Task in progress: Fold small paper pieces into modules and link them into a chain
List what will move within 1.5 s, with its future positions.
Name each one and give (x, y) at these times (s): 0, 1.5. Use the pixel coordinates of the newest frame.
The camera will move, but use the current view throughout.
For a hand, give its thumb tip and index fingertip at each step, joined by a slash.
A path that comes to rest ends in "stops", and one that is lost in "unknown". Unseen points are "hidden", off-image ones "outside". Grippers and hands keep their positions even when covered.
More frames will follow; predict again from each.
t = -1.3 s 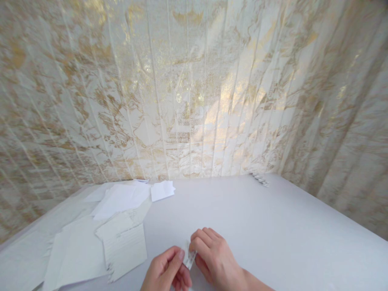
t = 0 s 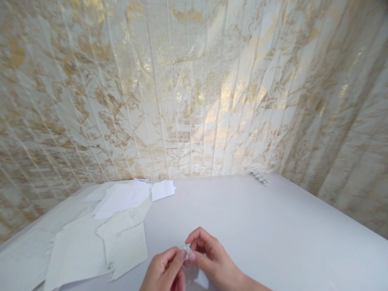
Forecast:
left hand: (186, 248)/(186, 272) (189, 253)/(188, 260)
right hand: (188, 255)/(187, 247) (191, 245)/(187, 247)

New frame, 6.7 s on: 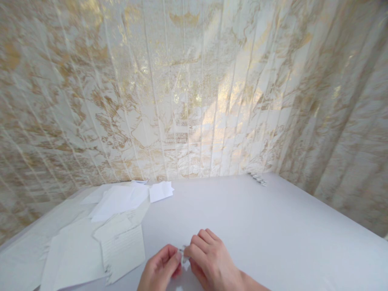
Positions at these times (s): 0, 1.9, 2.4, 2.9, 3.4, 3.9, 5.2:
right hand: (192, 255)/(186, 261) (188, 254)/(187, 255) (188, 251)/(188, 252) (186, 253)/(180, 256) (189, 256)/(186, 261) (185, 262)/(186, 255) (193, 250)/(188, 249)

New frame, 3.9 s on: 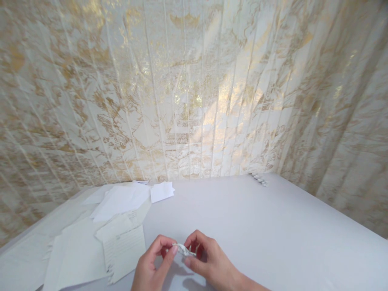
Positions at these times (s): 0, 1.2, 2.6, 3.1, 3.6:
small folded paper module: (184, 251) (183, 253) (185, 260) (184, 258) (184, 257)
left hand: (178, 246)/(176, 253) (181, 255)/(186, 250) unknown
right hand: (186, 262)/(187, 255) (194, 250)/(189, 249) (198, 259)/(184, 246) (197, 265)/(182, 247) (198, 262)/(184, 247)

